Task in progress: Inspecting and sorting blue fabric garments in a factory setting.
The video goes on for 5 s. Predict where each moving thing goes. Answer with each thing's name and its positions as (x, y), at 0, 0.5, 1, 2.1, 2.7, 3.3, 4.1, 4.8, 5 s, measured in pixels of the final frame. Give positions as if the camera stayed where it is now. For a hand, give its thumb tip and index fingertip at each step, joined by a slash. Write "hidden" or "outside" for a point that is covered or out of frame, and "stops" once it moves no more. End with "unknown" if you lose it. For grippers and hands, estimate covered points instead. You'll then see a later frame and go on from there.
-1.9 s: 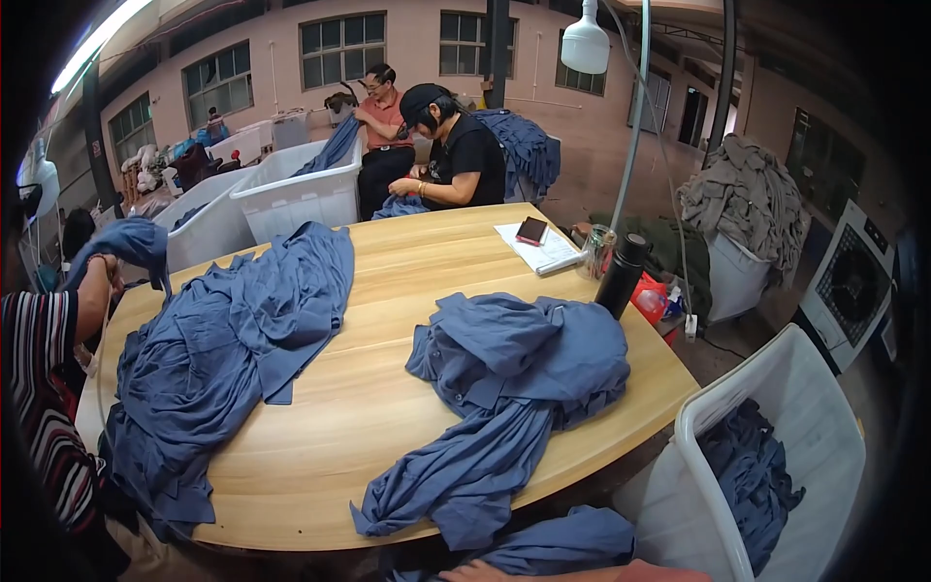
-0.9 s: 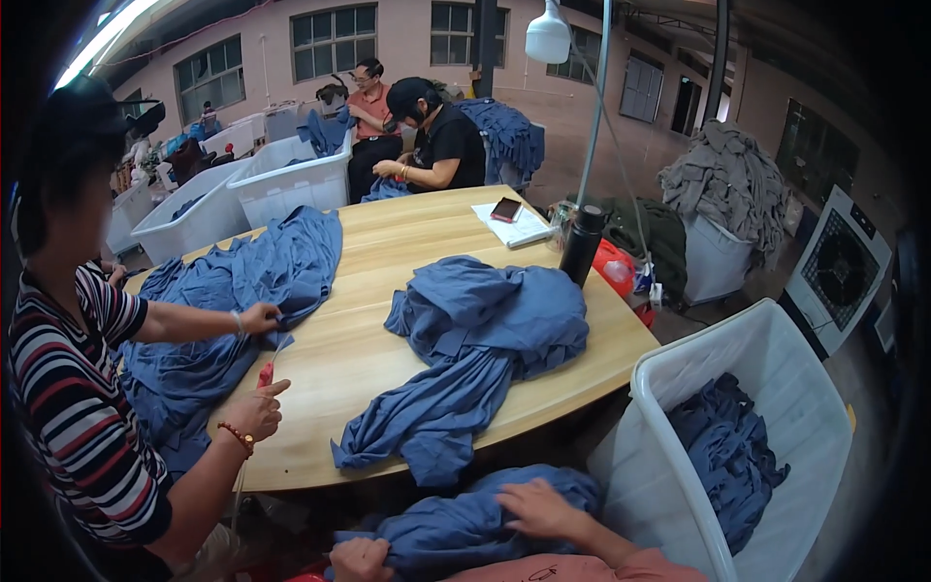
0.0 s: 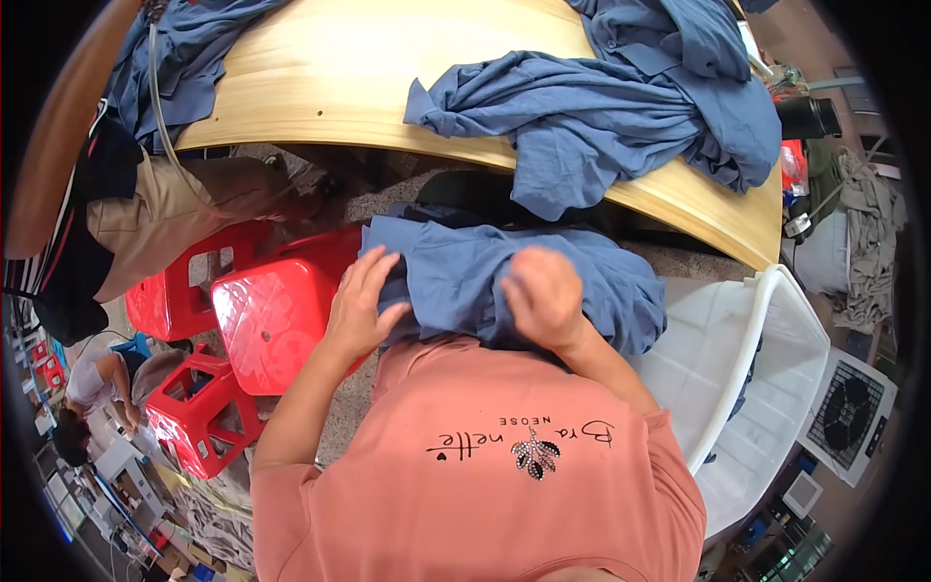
blue button-up shirt: (492, 284) (525, 278) (502, 281) (544, 250) (513, 271) (527, 267) (548, 259) (534, 261) (529, 259)
left hand: (401, 308)/(401, 257) (384, 226)/(401, 210) (367, 220)/(361, 222) (422, 289)/(417, 272) (414, 342)/(403, 324) (416, 288)/(414, 284) (447, 275)/(446, 268) (439, 269)/(446, 282) (425, 279)/(429, 292)
right hand: (508, 280)/(516, 271) (597, 310)/(608, 299) (624, 257)/(631, 251) (444, 269)/(427, 250) (549, 245)/(554, 228) (463, 297)/(443, 282) (453, 287)/(448, 277) (452, 288)/(443, 269) (449, 292)/(434, 286)

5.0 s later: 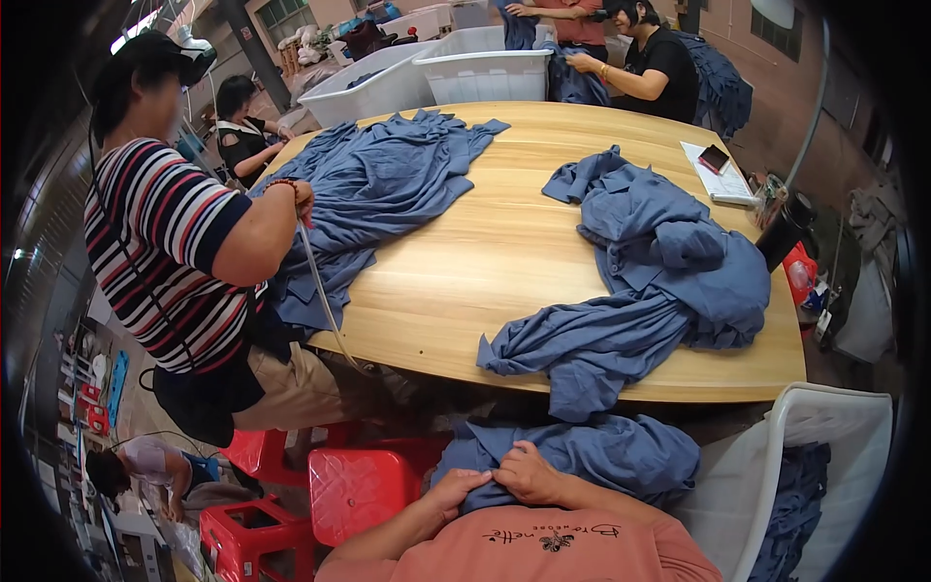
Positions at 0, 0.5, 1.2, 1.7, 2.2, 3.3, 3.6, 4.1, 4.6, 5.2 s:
blue button-up shirt: (567, 457) (588, 458) (591, 457) (581, 459) (564, 460) (562, 453) (568, 456) (568, 456) (566, 467) (561, 461)
left hand: (489, 473)/(491, 482) (499, 477)/(506, 469) (490, 481)/(493, 476) (506, 475)/(510, 474) (483, 468)/(486, 469) (495, 475)/(501, 474) (492, 468)/(498, 465) (496, 474)/(499, 469) (499, 480)/(501, 476) (501, 449)/(503, 445)
right hand: (507, 483)/(495, 478) (514, 486)/(505, 485) (515, 484)/(506, 484) (514, 488)/(507, 487) (492, 479)/(484, 478) (497, 483)/(484, 473) (503, 474)/(493, 468) (506, 476)/(502, 472) (509, 485)/(507, 479) (548, 447)/(552, 449)

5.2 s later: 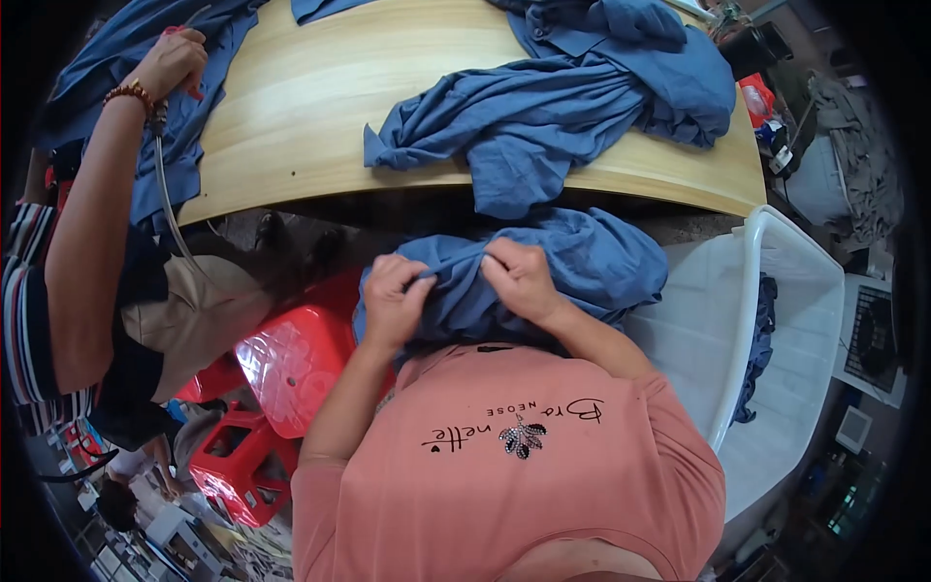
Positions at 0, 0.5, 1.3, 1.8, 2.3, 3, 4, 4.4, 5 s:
left hand: (423, 277)/(423, 271) (424, 277)/(422, 274) (418, 296)/(420, 289) (419, 311)/(419, 301) (414, 299)/(414, 289) (403, 299)/(402, 291) (424, 307)/(425, 301) stops
right hand: (482, 263)/(487, 265) (453, 293)/(441, 285) (464, 306)/(452, 305) (461, 289)/(453, 286) (464, 294)/(454, 290) (464, 301)/(459, 298) (441, 311)/(431, 305) (446, 312)/(442, 308) (449, 301)/(447, 293)

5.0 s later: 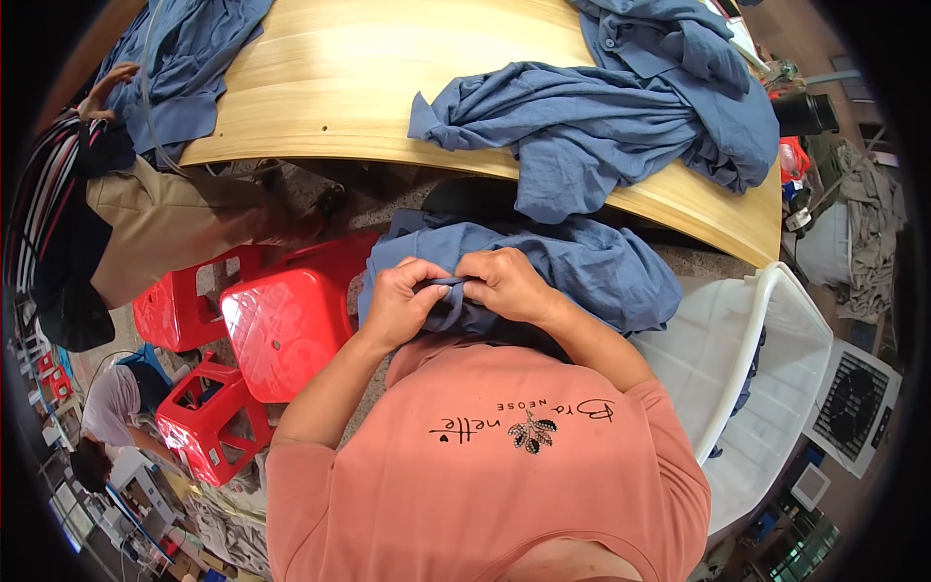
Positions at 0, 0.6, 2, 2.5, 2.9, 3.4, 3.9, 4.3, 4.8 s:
left hand: (443, 291)/(444, 281) (443, 279)/(450, 272) (430, 255)/(431, 249) (425, 292)/(425, 277) (421, 309)/(419, 312) (417, 255)/(432, 242) (434, 252)/(434, 252) (438, 259)/(442, 252) (470, 271)/(469, 276)
right hand: (468, 287)/(468, 278) (472, 279)/(484, 283) (478, 269)/(464, 256) (478, 282)/(472, 271) (461, 295)/(450, 284) (475, 298)/(464, 287) (472, 319)/(466, 311) (491, 269)/(485, 256) (475, 312)/(468, 303)

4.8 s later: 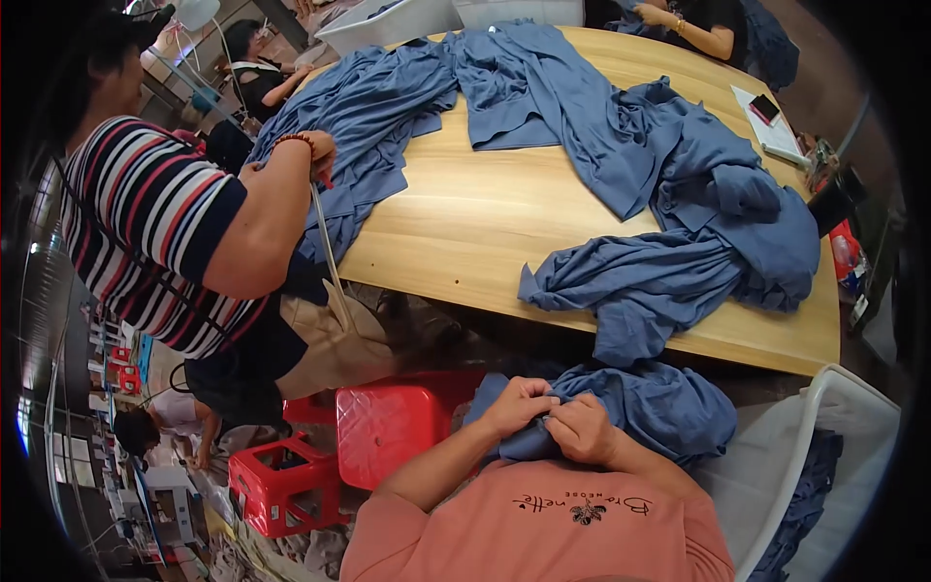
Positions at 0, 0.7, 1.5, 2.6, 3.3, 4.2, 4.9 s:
blue button-up shirt: (611, 410) (615, 410) (626, 408) (637, 422) (671, 435) stops
blue button-up shirt: (647, 287) (647, 287) (647, 287) (647, 287) (674, 322) (656, 405) (656, 411)
heap of blue shirts: (720, 182) (720, 182) (720, 182) (720, 182) (720, 182) (715, 226) (712, 225)
left hand: (556, 402)/(554, 406) (546, 402)/(549, 405) (532, 407)/(538, 399) (541, 405)/(554, 376) (682, 365)/(681, 348) (739, 216)/(728, 203) (619, 435)/(640, 394)
right hand: (555, 432)/(550, 424) (560, 423)/(561, 415) (554, 409)/(552, 402) (637, 436)/(645, 420) (675, 402)/(673, 361) (668, 486)/(662, 460) (738, 411)/(715, 381)

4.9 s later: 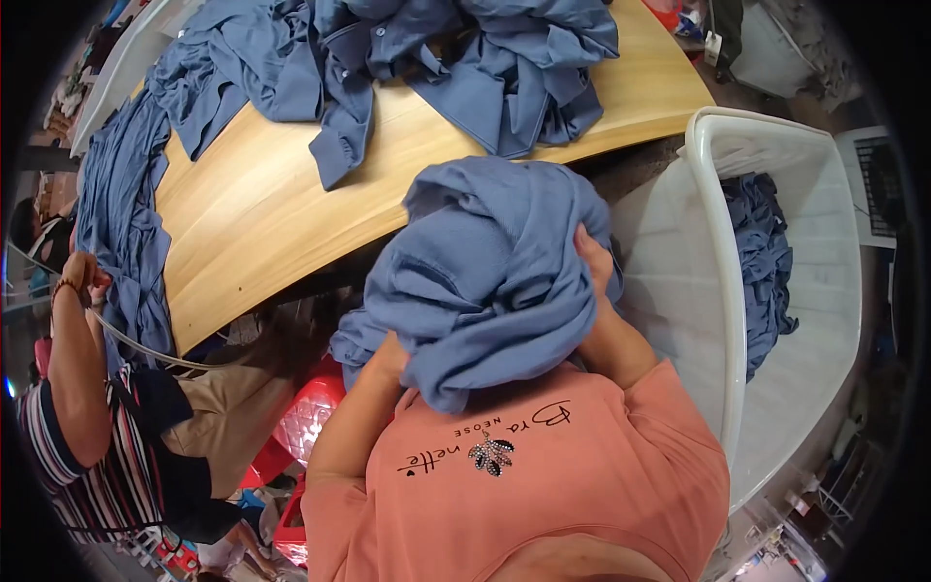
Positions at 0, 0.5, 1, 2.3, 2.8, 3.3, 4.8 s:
blue button-up shirt: (487, 276) (506, 343) (518, 454) (438, 312) (448, 302) (449, 302) (465, 294)
left hand: (445, 336)/(451, 272) (311, 366)/(318, 323) outside/(238, 556) (389, 336)/(382, 329) (385, 296)/(383, 281) (385, 304)/(386, 291) (386, 316)/(388, 318)
right hand: (585, 224)/(526, 208) (295, 465)/(266, 456) (244, 529)/(243, 534) (432, 338)/(422, 318) (412, 315)/(403, 299) (401, 314)/(390, 319) (400, 331)/(394, 328)

